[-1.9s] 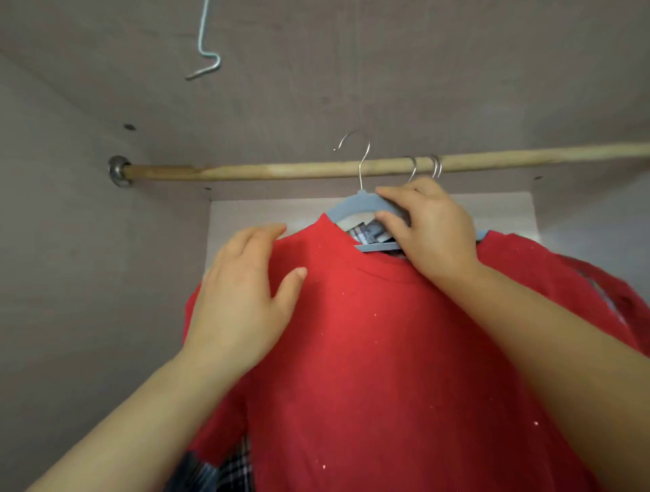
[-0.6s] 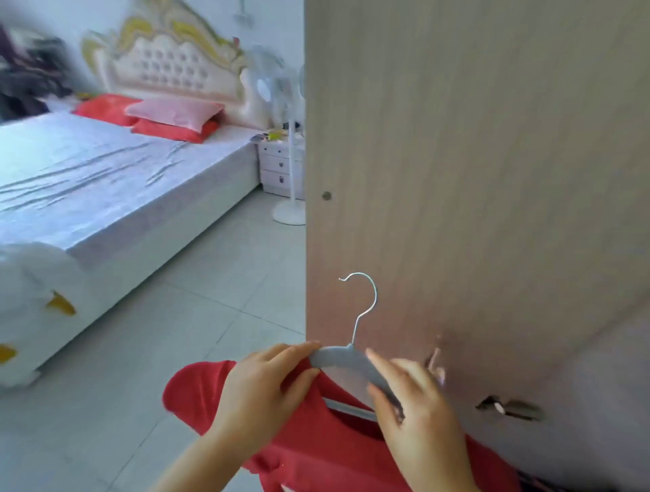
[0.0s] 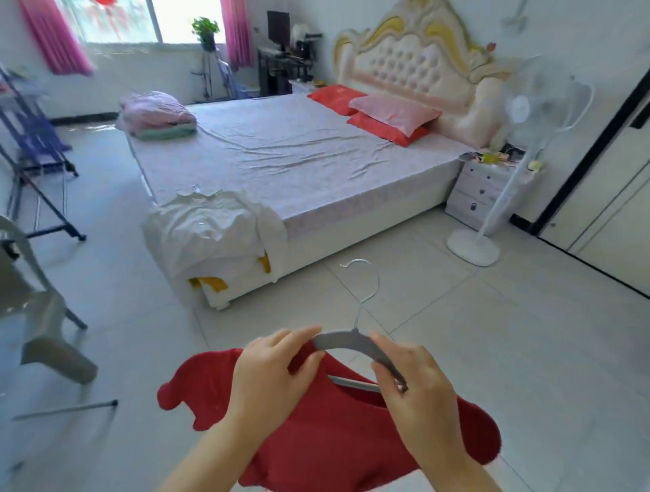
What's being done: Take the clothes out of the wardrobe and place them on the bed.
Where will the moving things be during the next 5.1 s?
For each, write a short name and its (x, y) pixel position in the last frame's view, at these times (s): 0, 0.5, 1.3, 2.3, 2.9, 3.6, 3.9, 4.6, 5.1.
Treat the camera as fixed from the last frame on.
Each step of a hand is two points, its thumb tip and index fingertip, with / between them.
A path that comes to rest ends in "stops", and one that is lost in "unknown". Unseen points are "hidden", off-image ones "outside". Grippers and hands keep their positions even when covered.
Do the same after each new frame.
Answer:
red short-sleeved top on gray hanger: (330, 431) (274, 261) (206, 160) (196, 162) (209, 153) (224, 154) hidden hidden hidden
left hand: (319, 356)/(319, 331) (249, 243)/(245, 224) (190, 162)/(188, 153) (180, 161)/(175, 160) (208, 154)/(211, 149) (271, 192)/(288, 191) (288, 245)/(310, 246) outside unknown
right hand: (371, 375)/(370, 333) (291, 236)/(283, 212) (221, 155)/(212, 142) (205, 167)/(201, 165) (247, 163)/(249, 162) (280, 227)/(297, 228) (272, 300)/(296, 308) outside unknown

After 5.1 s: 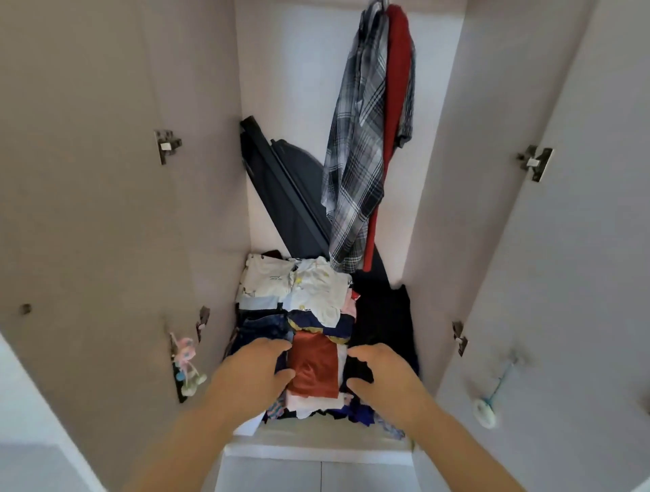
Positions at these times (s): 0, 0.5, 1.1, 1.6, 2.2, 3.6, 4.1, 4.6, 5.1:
black plaid shirt on hanger: (355, 147) (355, 147) (355, 147) (374, 123) (356, 106) (266, 334) outside outside hidden
left hand: (294, 361)/(294, 332) (308, 173)/(304, 151) (298, 70)/(297, 50) (310, 64)/(309, 45) (340, 31)/(341, 7) (243, 289)/(230, 277) outside unknown
right hand: (346, 374)/(342, 343) (341, 184)/(337, 165) (337, 50)/(339, 30) (362, 6)/outside (380, 4)/outside (248, 266)/(236, 264) outside unknown

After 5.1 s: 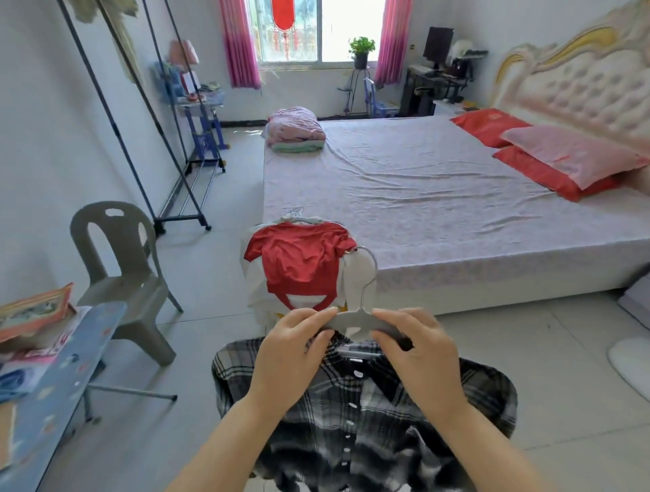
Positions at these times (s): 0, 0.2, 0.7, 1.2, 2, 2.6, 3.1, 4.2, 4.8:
black plaid shirt on hanger: (350, 421) (351, 368) (320, 269) (304, 227) (300, 240) (302, 237) (342, 285) stops
left hand: (329, 334)/(334, 306) (329, 289)/(332, 264) (300, 202)/(301, 187) (289, 167)/(290, 159) (286, 190)/(281, 184) (308, 194)/(312, 193) (357, 239)/(366, 240) unknown
right hand: (372, 337)/(372, 312) (364, 288)/(363, 265) (325, 201)/(322, 186) (307, 168)/(305, 158) (310, 199)/(311, 196) (338, 208)/(347, 205) (369, 289)/(391, 290) unknown

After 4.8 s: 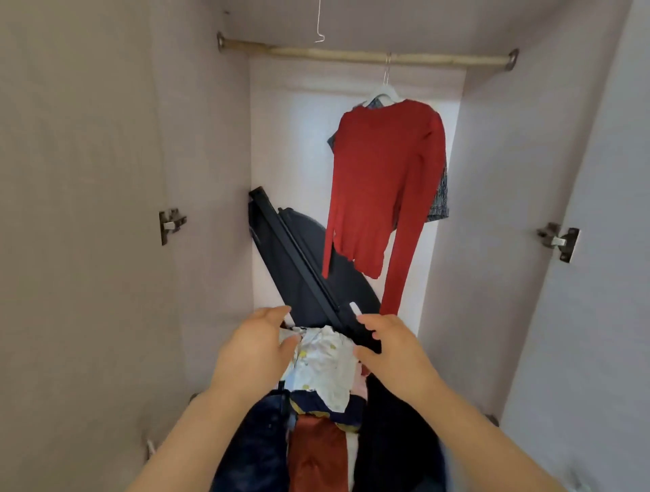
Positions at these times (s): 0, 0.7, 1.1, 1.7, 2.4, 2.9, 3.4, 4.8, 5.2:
dark red ribbed sweater on white hanger: (381, 183) (381, 183) (381, 183) (379, 168) (332, 186) (292, 321) (263, 462) hidden hidden
left hand: (296, 324)/(290, 292) (339, 180)/(332, 159) (346, 139)/(341, 120) (348, 129)/(341, 111) (317, 132)/(316, 116) (274, 284)/(268, 277) (225, 432)/(206, 421) unknown
right hand: (352, 342)/(354, 310) (370, 183)/(373, 164) (371, 119)/(373, 98) (394, 100)/(397, 85) (344, 127)/(341, 115) (294, 271)/(288, 266) (241, 398)/(226, 389) unknown

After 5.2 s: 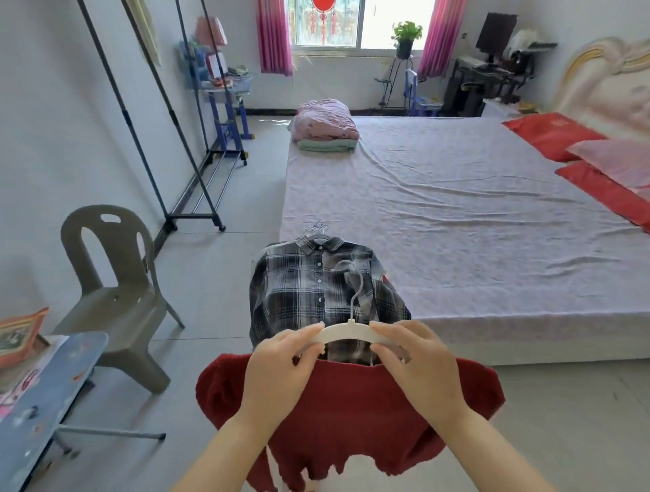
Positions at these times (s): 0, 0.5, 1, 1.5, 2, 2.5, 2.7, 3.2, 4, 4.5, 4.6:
dark red ribbed sweater on white hanger: (345, 416) (335, 301) (332, 280) (330, 288) stops
left hand: (320, 348)/(323, 324) (313, 220)/(314, 206) (314, 193)/(313, 186) (309, 200)/(307, 193) (317, 213)/(310, 207) (357, 218)/(360, 210) (387, 241)/(397, 233) outside unknown
right hand: (374, 351)/(371, 327) (348, 223)/(345, 206) (340, 195)/(336, 186) (336, 208)/(336, 200) (345, 222)/(347, 215) (389, 240)/(401, 239) (418, 279)/(441, 279) outside unknown

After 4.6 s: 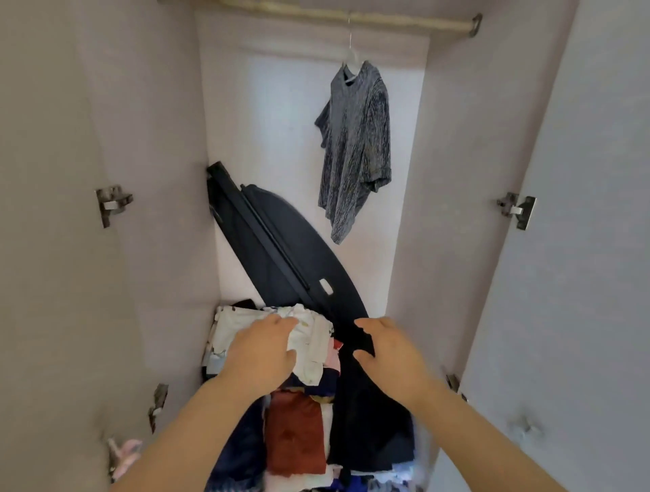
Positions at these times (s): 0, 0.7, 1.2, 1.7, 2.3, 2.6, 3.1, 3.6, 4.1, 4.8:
gray speckled top on white hanger: (353, 147) (353, 147) (370, 155) (328, 134) (259, 314) (244, 424) outside hidden hidden hidden
left hand: (296, 342)/(299, 309) (299, 140)/(294, 117) (306, 95)/(302, 72) (305, 62)/(297, 33) (240, 288)/(234, 269) (210, 420)/(191, 399) unknown
right hand: (354, 345)/(352, 316) (320, 128)/(316, 105) (355, 72)/(356, 46) (343, 48)/(339, 29) (258, 269)/(244, 261) (220, 384)/(201, 373) outside unknown

